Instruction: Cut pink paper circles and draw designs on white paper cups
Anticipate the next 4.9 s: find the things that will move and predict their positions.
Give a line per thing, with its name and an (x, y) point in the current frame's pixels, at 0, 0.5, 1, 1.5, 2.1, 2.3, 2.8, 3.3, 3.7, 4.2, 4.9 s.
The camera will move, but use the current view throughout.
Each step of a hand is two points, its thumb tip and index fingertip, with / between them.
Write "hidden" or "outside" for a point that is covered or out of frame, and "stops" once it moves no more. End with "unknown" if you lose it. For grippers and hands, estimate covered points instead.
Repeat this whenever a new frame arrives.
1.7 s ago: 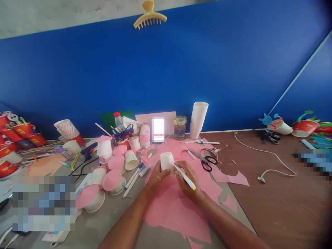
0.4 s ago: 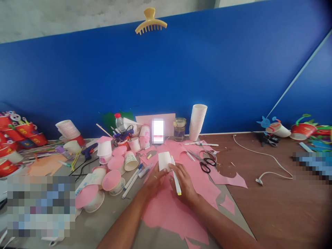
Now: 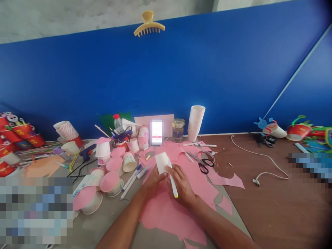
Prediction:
white paper cup: (163, 163) (165, 164) (165, 164) (164, 164) (170, 168) (170, 169) (170, 168) (171, 166) (173, 163) (172, 163) (167, 165)
white marker with yellow end: (173, 184) (182, 182) (184, 179) (188, 175) (185, 165) (185, 165) (186, 168) (182, 167) (184, 165) (183, 166) (186, 164)
left hand: (169, 173)/(171, 164) (172, 174)/(172, 165) (173, 174)/(173, 165) (171, 174)/(169, 164) (176, 184)/(171, 165) (177, 184)/(171, 167) (176, 183)/(170, 165) (175, 181)/(166, 161) (161, 173)/(164, 162) (165, 174)/(166, 163) (172, 176)/(167, 165)
right hand: (169, 178)/(165, 167) (175, 176)/(173, 170) (176, 174)/(173, 170) (180, 169)/(177, 162) (180, 164)/(181, 155) (179, 164)/(180, 156) (180, 167)/(180, 158) (173, 170)/(177, 157) (174, 167)/(180, 155) (175, 167)/(179, 156) (178, 163)/(182, 153)

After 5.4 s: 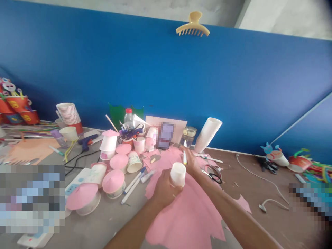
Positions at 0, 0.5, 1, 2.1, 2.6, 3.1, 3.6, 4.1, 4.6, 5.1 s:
white paper cup: (178, 174) (179, 175) (179, 175) (183, 179) (186, 178) (186, 178) (184, 179) (185, 177) (183, 179) (183, 179)
white marker with yellow end: (185, 154) (172, 148) (176, 145) (195, 182) (200, 182) (199, 183) (197, 183) stops
left hand: (180, 187)/(176, 172) (180, 187)/(177, 173) (180, 188)/(177, 173) (187, 192)/(182, 174) (163, 175)/(168, 163) (166, 173)/(166, 163) (188, 191)/(184, 173) (182, 187)/(179, 172) (167, 179)/(174, 172) (166, 177)/(167, 169)
right hand: (181, 154)/(180, 146) (171, 150)/(167, 142) (174, 147)/(172, 138) (185, 185)/(190, 170) (189, 183)/(194, 170) (188, 184)/(194, 171) (187, 185)/(191, 172) stops

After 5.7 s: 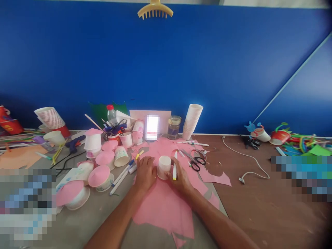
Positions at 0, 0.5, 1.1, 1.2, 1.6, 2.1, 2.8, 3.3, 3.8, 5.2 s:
white paper cup: (164, 167) (165, 169) (165, 169) (165, 169) (163, 169) (163, 168) (160, 163) (158, 160) (165, 167) (162, 165)
white marker with yellow end: (175, 167) (177, 167) (186, 162) (185, 163) (177, 170) (177, 173) (184, 170) (182, 172) (186, 166) (193, 167)
yellow marker cap: (137, 156) (137, 156) (137, 156) (137, 156) (137, 156) (137, 156) (137, 156) (137, 156) (137, 156) (150, 161)
left hand: (152, 167)/(156, 159) (153, 166)/(156, 159) (152, 173)/(158, 161) (154, 177)/(160, 161) (165, 181)/(164, 162) (167, 180)/(165, 163) (162, 167)/(162, 161) (155, 161)/(160, 158) (167, 177)/(166, 162) (146, 155)/(148, 159)
right hand: (167, 171)/(170, 158) (170, 176)/(171, 158) (181, 164)/(182, 152) (181, 164)/(181, 152) (174, 171)/(170, 161) (172, 172)/(169, 163) (178, 168)/(177, 159) (177, 170)/(175, 162) (179, 165)/(179, 157) (193, 162)/(184, 162)

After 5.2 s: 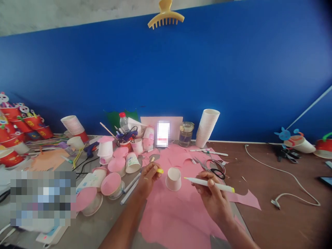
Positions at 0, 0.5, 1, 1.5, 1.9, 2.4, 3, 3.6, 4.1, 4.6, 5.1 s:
white marker with yellow end: (210, 185) (200, 188) (196, 190) (195, 190) (195, 193) (207, 181) (188, 177) (188, 175) stops
yellow marker cap: (160, 171) (167, 176) (171, 179) (172, 180) (174, 186) (188, 162) (184, 164) stops
white marker with light blue end: (132, 183) (132, 183) (132, 183) (132, 183) (132, 183) (132, 183) hidden hidden hidden hidden (173, 188)
light blue marker cap: (142, 170) (142, 170) (142, 170) (142, 170) (142, 170) hidden hidden hidden hidden hidden (160, 171)
left hand: (157, 165)/(159, 170) (164, 170)/(166, 177) (167, 173)/(170, 178) (168, 175)/(172, 180) (168, 183)/(175, 186) (152, 167)/(155, 162) (150, 174)/(149, 172) (143, 168)/(143, 167) (144, 172)/(143, 171) (144, 166)/(145, 166) (159, 167)/(160, 167)
right hand: (210, 178)/(199, 177) (191, 188)/(188, 187) (187, 191)/(183, 188) (194, 188)/(183, 185) (195, 193)/(183, 192) (202, 179)/(195, 172) (184, 182)/(184, 169) (188, 178)/(188, 169) (188, 176)/(189, 169) (190, 176)/(190, 169) (187, 198)/(184, 189)

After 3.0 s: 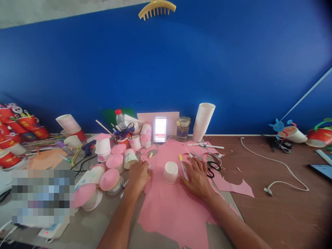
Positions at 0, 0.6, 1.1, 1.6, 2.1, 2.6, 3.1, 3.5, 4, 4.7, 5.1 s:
white marker with light blue end: hidden hidden hidden hidden (169, 180) (192, 185) (192, 174) (195, 171) (241, 154) (189, 172) (184, 174)
light blue marker cap: hidden hidden hidden hidden (157, 165) (177, 190) (183, 187) (185, 185) (200, 209) hidden hidden
left hand: (149, 169)/(147, 167) (142, 164)/(141, 162) (142, 167)/(141, 167) (142, 161)/(144, 161) (156, 161)/(157, 162) (182, 195)/(182, 200) (185, 188)/(181, 197) (185, 184)/(184, 196) (198, 215)/(199, 231) (168, 181)/(166, 162) (172, 185)/(170, 171)
right hand: (182, 175)/(182, 163) (185, 171)/(185, 163) (185, 170)/(186, 163) (187, 169)/(187, 163) (184, 189)/(180, 180) (188, 182)/(184, 189) (191, 173)/(186, 181) (193, 170)/(189, 179) (244, 151)/(233, 152) (183, 175)/(183, 166) (185, 177)/(179, 170)

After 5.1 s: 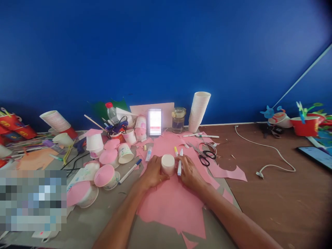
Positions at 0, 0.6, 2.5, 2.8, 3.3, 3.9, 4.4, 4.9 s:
white paper cup: (168, 165) (166, 156) (171, 159) (171, 159) (169, 156) (165, 158) (165, 158) (167, 155)
white marker with light blue end: (180, 165) (188, 167) (189, 169) (186, 166) (184, 162) (189, 161) (189, 172) (189, 166)
left hand: (168, 176)/(167, 163) (165, 163)/(167, 151) (168, 168)/(170, 157) (175, 174)/(169, 157) (168, 166)/(168, 154) (167, 166)/(170, 160) (165, 164)/(168, 161) (170, 165)/(165, 154)
right hand: (181, 167)/(175, 162) (181, 169)/(180, 161) (181, 172)/(181, 162) (181, 167)/(177, 161) (175, 161)/(179, 152) (182, 161)/(184, 151) (182, 166)/(178, 165) (186, 160)/(180, 162)

